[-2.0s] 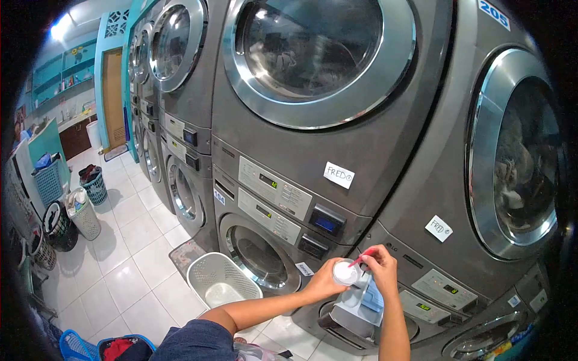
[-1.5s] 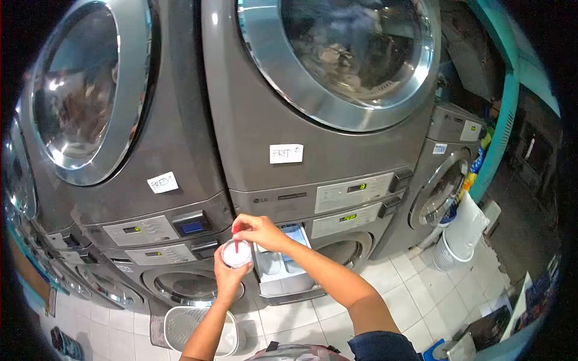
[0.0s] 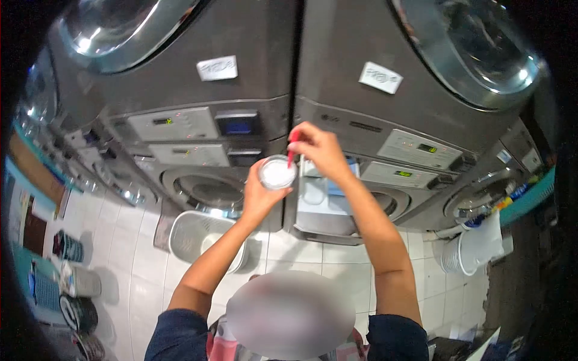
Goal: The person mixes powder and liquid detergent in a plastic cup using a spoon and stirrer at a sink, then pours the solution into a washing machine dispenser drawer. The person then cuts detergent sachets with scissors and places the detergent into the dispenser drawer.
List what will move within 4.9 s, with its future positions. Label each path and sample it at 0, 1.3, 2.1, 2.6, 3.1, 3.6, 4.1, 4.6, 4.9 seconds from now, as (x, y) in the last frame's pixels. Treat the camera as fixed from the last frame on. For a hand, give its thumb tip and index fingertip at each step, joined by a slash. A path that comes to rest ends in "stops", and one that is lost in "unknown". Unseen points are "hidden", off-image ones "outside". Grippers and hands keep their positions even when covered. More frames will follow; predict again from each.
clear plastic cup: (276, 173) (280, 174) (288, 182) (293, 179) (298, 179) (301, 179) (304, 179) stops
red plastic spoon: (292, 152) (284, 159) (309, 165) (326, 165) (330, 166) (333, 165) (337, 165) (339, 165) (336, 169)
left hand: (290, 189)/(266, 161) (291, 191)/(268, 163) (294, 199)/(279, 168) (293, 196)/(286, 165) (293, 195)/(292, 163) (294, 194)/(296, 162) (295, 193)/(299, 163) stops
right hand: (291, 147)/(292, 141) (289, 149)/(290, 146) (314, 158)/(316, 153) (333, 158)/(335, 153) (337, 160)/(339, 153) (340, 160)/(343, 153) (344, 159)/(346, 155) (346, 161)/(349, 156) (346, 164)/(349, 161)

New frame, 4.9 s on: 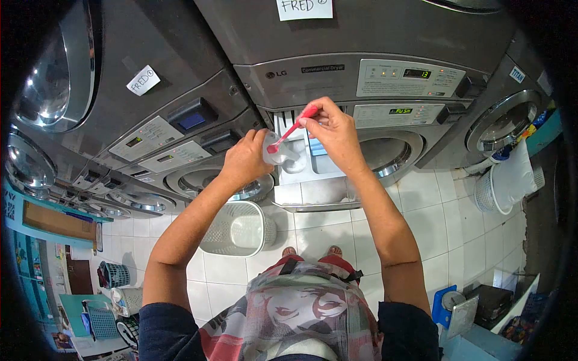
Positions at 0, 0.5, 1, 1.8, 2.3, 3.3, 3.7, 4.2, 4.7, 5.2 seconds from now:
clear plastic cup: (277, 150) (276, 150) (275, 147) (278, 148) (281, 151) (285, 144) (283, 143) (285, 144) (282, 149) (189, 194)
red plastic spoon: (291, 131) (289, 137) (289, 148) (295, 150) (300, 140) (316, 141) (319, 151) (325, 147) (322, 151) (195, 191)
left hand: (269, 169)/(266, 131) (268, 168)/(267, 131) (268, 167)/(268, 130) (268, 167)/(272, 131) (269, 166)/(279, 132) (272, 150)/(297, 127) (274, 148)/(297, 131) (270, 150)/(297, 128) (271, 160)/(288, 127) (201, 207)/(174, 183)
right hand: (301, 121)/(305, 116) (299, 136)/(307, 134) (302, 144)/(302, 145) (312, 148)/(308, 149) (314, 141)/(311, 137) (343, 148)/(339, 141) (354, 154)/(349, 149) (360, 154)/(354, 149) (359, 153)/(354, 147) (212, 184)/(214, 178)

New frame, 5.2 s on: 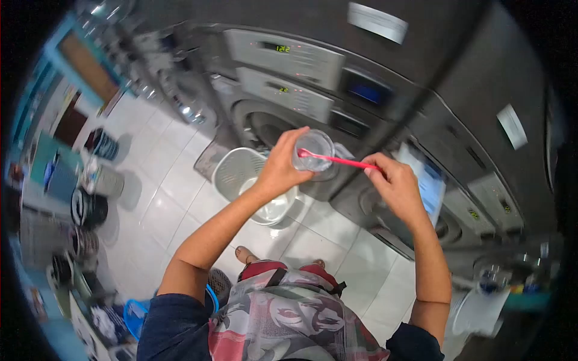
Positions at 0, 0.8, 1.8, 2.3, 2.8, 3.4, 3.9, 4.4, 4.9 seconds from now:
clear plastic cup: (312, 152) (95, 153) (78, 116) (77, 106) (72, 106) (65, 113) (63, 112) (58, 116) (59, 110)
red plastic spoon: (336, 160) (93, 144) (77, 108) (76, 99) (72, 100) (64, 107) (62, 107) (57, 112) (58, 107)
left hand: (312, 174)/(305, 128) (98, 153)/(86, 152) (79, 113)/(73, 117) (78, 102)/(74, 107) (74, 102)/(70, 107) (66, 108)/(63, 113) (63, 108)/(60, 113) (59, 113)/(57, 116) (59, 108)/(57, 111)
right hand: (368, 173)/(367, 166) (43, 157)/(38, 159) (97, 93)/(97, 95) (90, 84)/(89, 86) (92, 83)/(92, 84) (75, 93)/(75, 94) (75, 95)/(75, 97) (67, 103)/(67, 104) (68, 101)/(68, 102)

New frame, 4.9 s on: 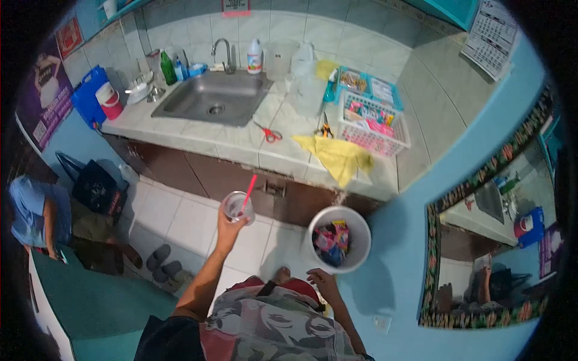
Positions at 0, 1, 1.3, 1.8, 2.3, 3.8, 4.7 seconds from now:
clear plastic cup: (238, 208) (279, 91) stops
red plastic spoon: (248, 194) (288, 83) stops
teal Downy sachet strip: hidden (379, 132) (379, 132) (380, 139) (370, 120) (145, 240) (81, 181)
left hand: (248, 220)/(230, 198) (287, 97)/(274, 89) (280, 97)/(266, 85) (287, 117)/(292, 111) (299, 119)/(306, 113) (269, 235)/(267, 243) (216, 216)/(206, 218)
right hand: (313, 275)/(309, 273) (337, 147)/(336, 147) (355, 124)/(353, 120) (377, 137)/(378, 134) (388, 120)/(390, 119) (115, 223)/(114, 230) (75, 165)/(77, 170)

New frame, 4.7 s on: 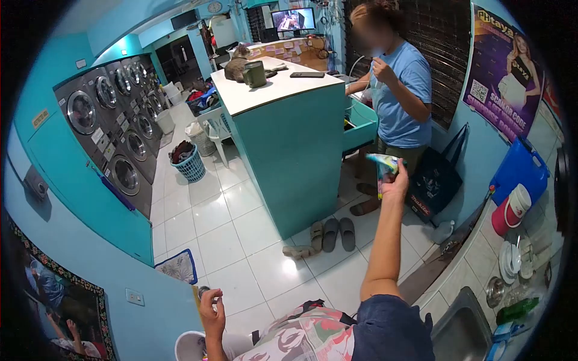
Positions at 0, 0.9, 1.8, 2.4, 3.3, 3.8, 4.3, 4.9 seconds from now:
teal Downy sachet strip: (384, 169) (367, 162) (255, 188) (156, 359) outside outside outside outside
red-handled scissors: outside outside outside outside outside outside outside (126, 342)
left hand: (220, 301)/(219, 293) (211, 304)/(210, 297) (209, 302)/(186, 287) outside outside outside outside outside
right hand: (401, 159)/(398, 162) (369, 142)/(370, 138) (263, 185)/(253, 183) (142, 355)/(139, 360) outside outside outside (134, 357)/(127, 350)

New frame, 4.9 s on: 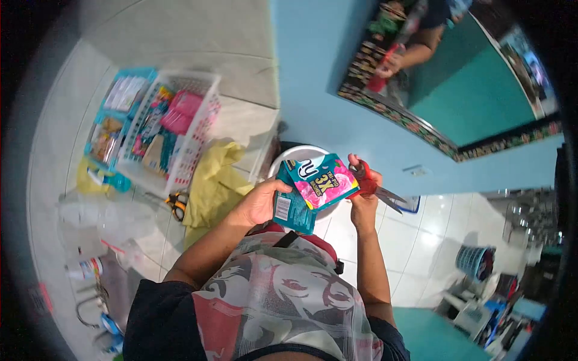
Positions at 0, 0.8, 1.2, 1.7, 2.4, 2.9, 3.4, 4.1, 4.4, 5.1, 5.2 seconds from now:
teal Downy sachet strip: (312, 190) (319, 194) (313, 193) (308, 176) (319, 172) (316, 169) (317, 165) (320, 162) (318, 170) (307, 174) (305, 174)
red-handled scissors: (372, 186) (372, 181) (359, 182) (348, 189) (360, 175) (350, 172) (353, 169) (354, 187) (348, 192) (339, 195) (338, 194)
left hand: (287, 190)/(300, 174) (297, 203)/(300, 193) (303, 182)/(303, 170) (291, 165)/(288, 163) (306, 181)/(307, 162) (311, 165)/(312, 156) (315, 162)/(318, 155) (315, 159)/(319, 152) (313, 167)/(317, 160) (303, 170)/(308, 162) (302, 170)/(308, 162)
right hand: (341, 185)/(358, 170) (351, 180)/(366, 179) (332, 192)/(339, 180) (323, 192)/(341, 186) (332, 180)/(349, 172) (328, 173)/(346, 170) (333, 168)/(349, 161) (358, 214)/(368, 194) (353, 217)/(363, 197) (348, 218)/(356, 206) (347, 219)/(356, 207)

